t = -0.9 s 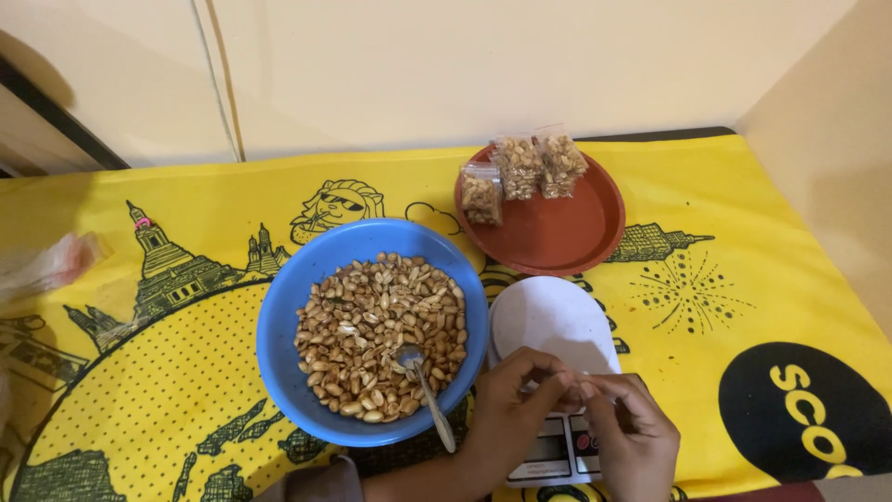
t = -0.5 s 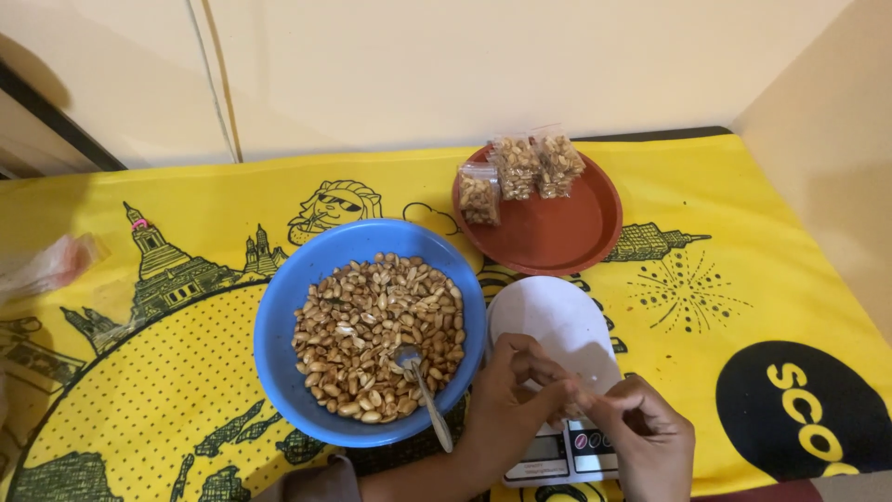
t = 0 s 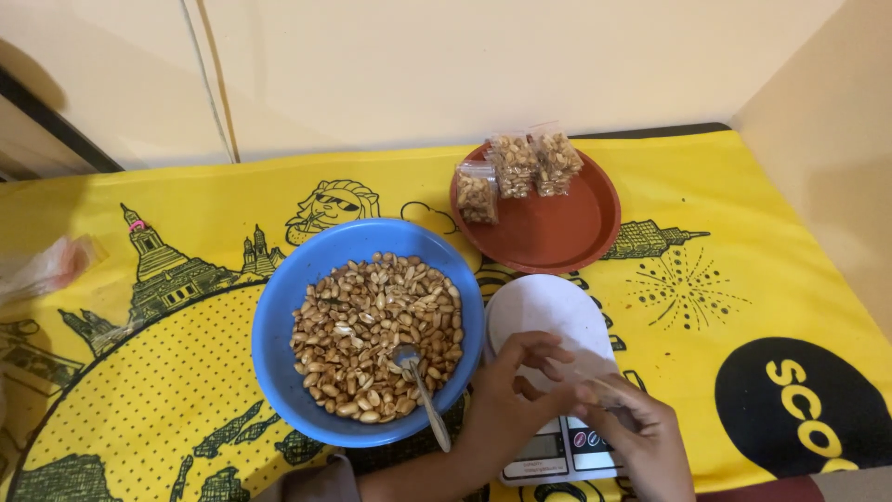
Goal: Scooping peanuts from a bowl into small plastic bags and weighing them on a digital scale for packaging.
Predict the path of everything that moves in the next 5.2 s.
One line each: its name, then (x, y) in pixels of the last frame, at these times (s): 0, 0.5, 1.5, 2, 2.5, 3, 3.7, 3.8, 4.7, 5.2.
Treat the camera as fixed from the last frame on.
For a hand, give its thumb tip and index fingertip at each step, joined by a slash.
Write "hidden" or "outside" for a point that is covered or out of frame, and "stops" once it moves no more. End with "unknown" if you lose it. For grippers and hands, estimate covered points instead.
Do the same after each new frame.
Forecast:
small clear plastic bag of peanuts: (581, 389) (590, 370) (589, 374) (597, 379) (597, 369) (600, 371) (604, 393) (600, 393) (595, 376) (590, 379)
left hand: (583, 390)/(563, 348) (580, 391)/(569, 373) (574, 383)/(568, 380) (590, 403)/(579, 379) (595, 404)/(580, 389) (592, 405)/(583, 390) (594, 409)/(585, 388) (596, 410)/(585, 390) (593, 400)/(585, 398) (578, 387)/(580, 386)
right hand: (578, 411)/(571, 394) (590, 401)/(581, 375) (584, 408)/(608, 349) (592, 410)/(610, 354) (596, 402)/(617, 364) (602, 405)/(628, 357) (593, 410)/(623, 345) (589, 412)/(623, 346) (599, 400)/(634, 351) (592, 403)/(636, 351)

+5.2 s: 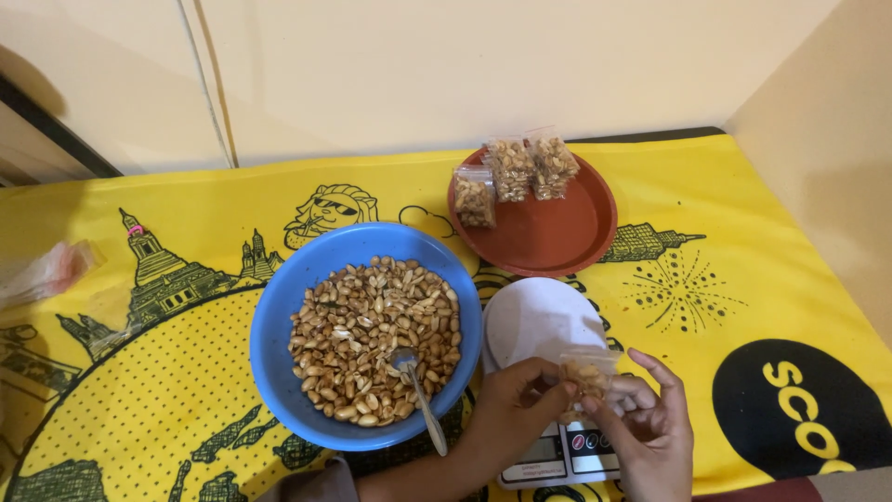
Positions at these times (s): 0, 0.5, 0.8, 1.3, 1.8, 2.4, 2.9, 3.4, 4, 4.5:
small clear plastic bag of peanuts: (587, 379) (590, 375) (591, 378) (592, 389) (592, 399) (596, 397) (593, 367) (560, 294) (469, 203) (458, 203)
left hand: (574, 387)/(576, 387) (585, 402)/(576, 374) (586, 403)/(576, 373) (581, 394)/(577, 389) (588, 400)/(578, 403) (584, 397)/(581, 398) (576, 390)/(572, 350) (403, 284)/(414, 285) (256, 264)/(255, 256) (303, 280)/(304, 253)
right hand: (589, 403)/(632, 352) (608, 392)/(639, 349) (607, 390)/(641, 355) (600, 395)/(635, 346) (589, 400)/(632, 350) (596, 398)/(636, 346) (596, 392)/(631, 331) (578, 311)/(592, 258) (470, 187)/(470, 171) (462, 205)/(465, 185)

